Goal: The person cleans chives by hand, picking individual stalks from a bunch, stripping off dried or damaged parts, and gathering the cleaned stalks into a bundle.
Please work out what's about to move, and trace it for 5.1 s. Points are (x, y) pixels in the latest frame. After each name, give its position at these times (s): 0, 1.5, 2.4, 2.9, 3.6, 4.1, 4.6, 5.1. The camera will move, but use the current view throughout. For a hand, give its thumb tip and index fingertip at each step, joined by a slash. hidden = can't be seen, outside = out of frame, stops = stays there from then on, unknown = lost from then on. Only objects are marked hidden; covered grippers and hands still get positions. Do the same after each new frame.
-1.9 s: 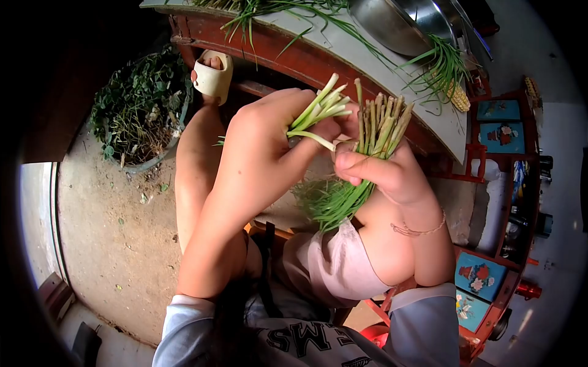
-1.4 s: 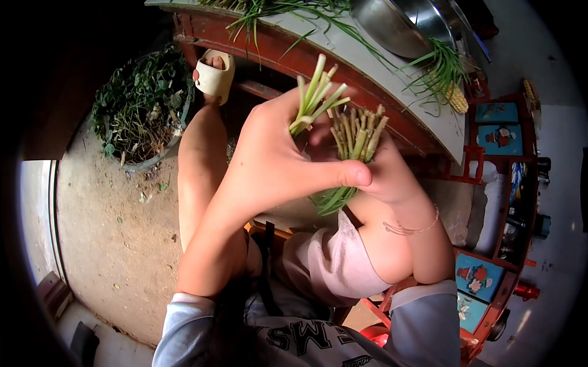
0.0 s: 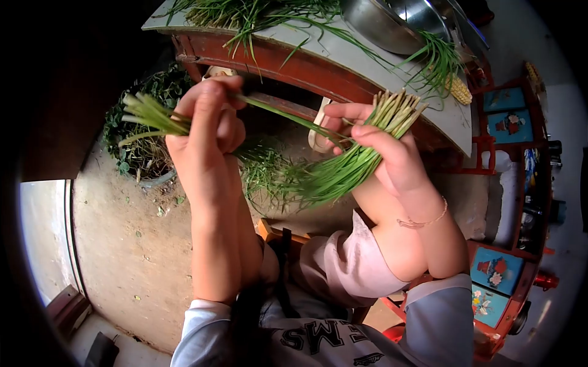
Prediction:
small bundle of cleaned chives: (175, 125) (270, 139) (253, 138) (229, 133) (210, 128) (268, 154) stops
thick bunch of untrimmed chives: (366, 154) (380, 149) (415, 136) (407, 141) (399, 137) (400, 159) (397, 157) (408, 158)
single chive stalk: (292, 117) (335, 133) (347, 119) (322, 108) (291, 102) (346, 138) (357, 130) (362, 122)
left hand: (216, 88)/(239, 81) (339, 151)/(325, 131) (315, 138)/(309, 137) (291, 127)/(283, 133) (269, 117)/(266, 124) (349, 147)/(338, 133) (333, 137)/(329, 142) (323, 132)/(324, 147)
right hand: (357, 133)/(332, 112) (349, 137)/(353, 141) (424, 95)/(421, 96) (392, 101)/(384, 83) (386, 104)/(381, 100) (365, 129)/(361, 119) (374, 120)/(360, 120) (392, 120)/(368, 107)

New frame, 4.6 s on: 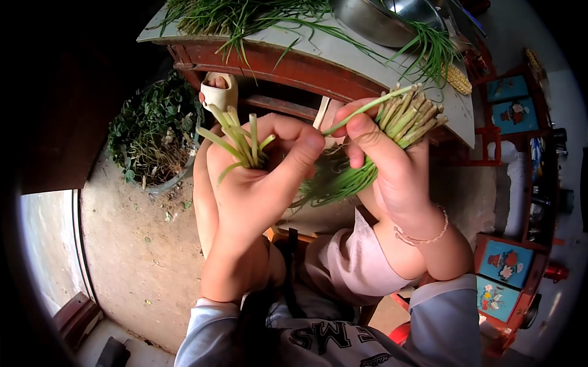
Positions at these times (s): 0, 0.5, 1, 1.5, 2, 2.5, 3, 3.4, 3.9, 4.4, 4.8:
small bundle of cleaned chives: (250, 159) (254, 159) (267, 159) (287, 165) (214, 139) (209, 147) (170, 139) (239, 141) (238, 141) (168, 140) (153, 141)
thick bunch of untrimmed chives: (381, 151) (394, 151) (380, 162) (379, 158) (388, 146) (398, 137) (405, 141) (369, 157) (358, 160) (357, 143) (355, 135)
single chive stalk: (338, 126) (343, 117) (340, 134) (316, 147) hidden hidden hidden hidden hidden hidden hidden
single chive stalk: hidden hidden hidden hidden hidden hidden hidden hidden (315, 142) (261, 112) (258, 115)
left hand: (315, 135)/(312, 140) (304, 131)/(307, 146) (320, 135)/(319, 142) (332, 157)/(326, 180) (163, 93)/(168, 116) (153, 100)/(149, 100) (136, 110)/(160, 91) (298, 123)/(297, 110) (290, 120)/(286, 122) (196, 97)/(195, 95) (172, 100)/(175, 95)
right hand: (354, 115)/(341, 116) (374, 113)/(349, 102) (333, 141)/(331, 138) (335, 132)/(320, 119) (376, 101)/(371, 97) (403, 92)/(395, 77) (414, 97)/(398, 83) (359, 156)/(327, 121) (342, 149)/(313, 132) (346, 124)/(334, 124) (349, 109)/(330, 107)

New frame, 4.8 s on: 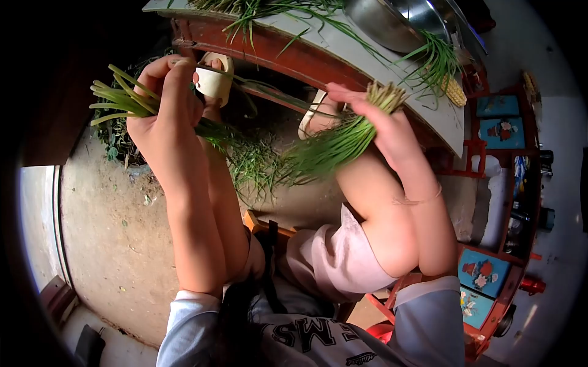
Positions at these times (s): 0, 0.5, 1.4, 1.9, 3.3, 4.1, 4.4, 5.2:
small bundle of cleaned chives: (152, 108) (215, 100) (265, 127) (239, 102) (286, 126) (196, 90) (251, 96) (252, 124)
thick bunch of untrimmed chives: (358, 130) (373, 136) (372, 145) (375, 148) (380, 156) (376, 161) (374, 157) (397, 150)
single chive stalk: (271, 95) (299, 126) (336, 116) (334, 135) (343, 135) (342, 147) (340, 141) (268, 109)
left hand: (181, 65)/(185, 60) (268, 80)/(269, 80) (324, 129)/(319, 121) (276, 82)/(271, 84) (331, 126)/(332, 122) (243, 68)/(237, 71) (293, 83)/(312, 90) (213, 56)/(234, 66)
right hand: (357, 103)/(337, 99) (342, 116)/(330, 106) (339, 133)/(341, 134) (338, 140)/(341, 148) (344, 141)/(337, 152) (351, 153)/(345, 162) (344, 143)/(350, 146) (400, 99)/(386, 102)

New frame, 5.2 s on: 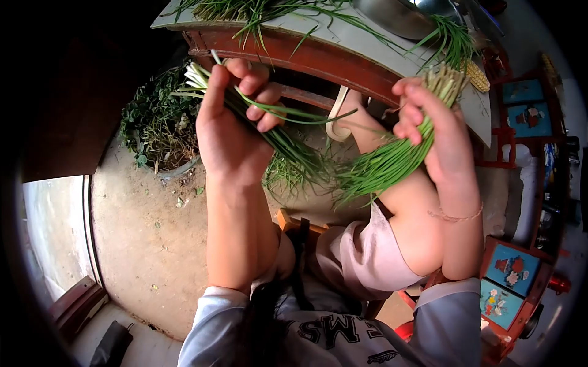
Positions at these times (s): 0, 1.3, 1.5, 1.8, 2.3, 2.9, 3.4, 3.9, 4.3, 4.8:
small bundle of cleaned chives: (262, 127) (288, 123) (262, 117) (268, 114) (317, 126) (313, 127) (292, 113) (238, 108) (256, 111) (276, 121)
thick bunch of untrimmed chives: (413, 142) (389, 139) (380, 138) (380, 148) (393, 135) (394, 131) (384, 124) (367, 122) (363, 132) (379, 131)
single chive stalk: hidden hidden hidden hidden hidden hidden hidden (287, 113) (326, 110) (347, 107)
left hand: (216, 67)/(237, 74) (338, 106)/(342, 113) (317, 92)/(316, 87) (315, 94)/(316, 94) (365, 137)/(361, 134) (368, 122)/(360, 108) (326, 98)/(325, 88) (273, 82)/(280, 81) (302, 83)/(306, 81) (342, 129)/(333, 123)
right hand: (411, 88)/(398, 92) (382, 122)/(349, 94) (378, 116)/(343, 87) (372, 128)/(340, 108) (413, 110)/(385, 76) (406, 94)/(382, 67) (392, 88)/(367, 74) (338, 98)/(330, 108) (320, 125)/(324, 123) (354, 101)/(349, 99)

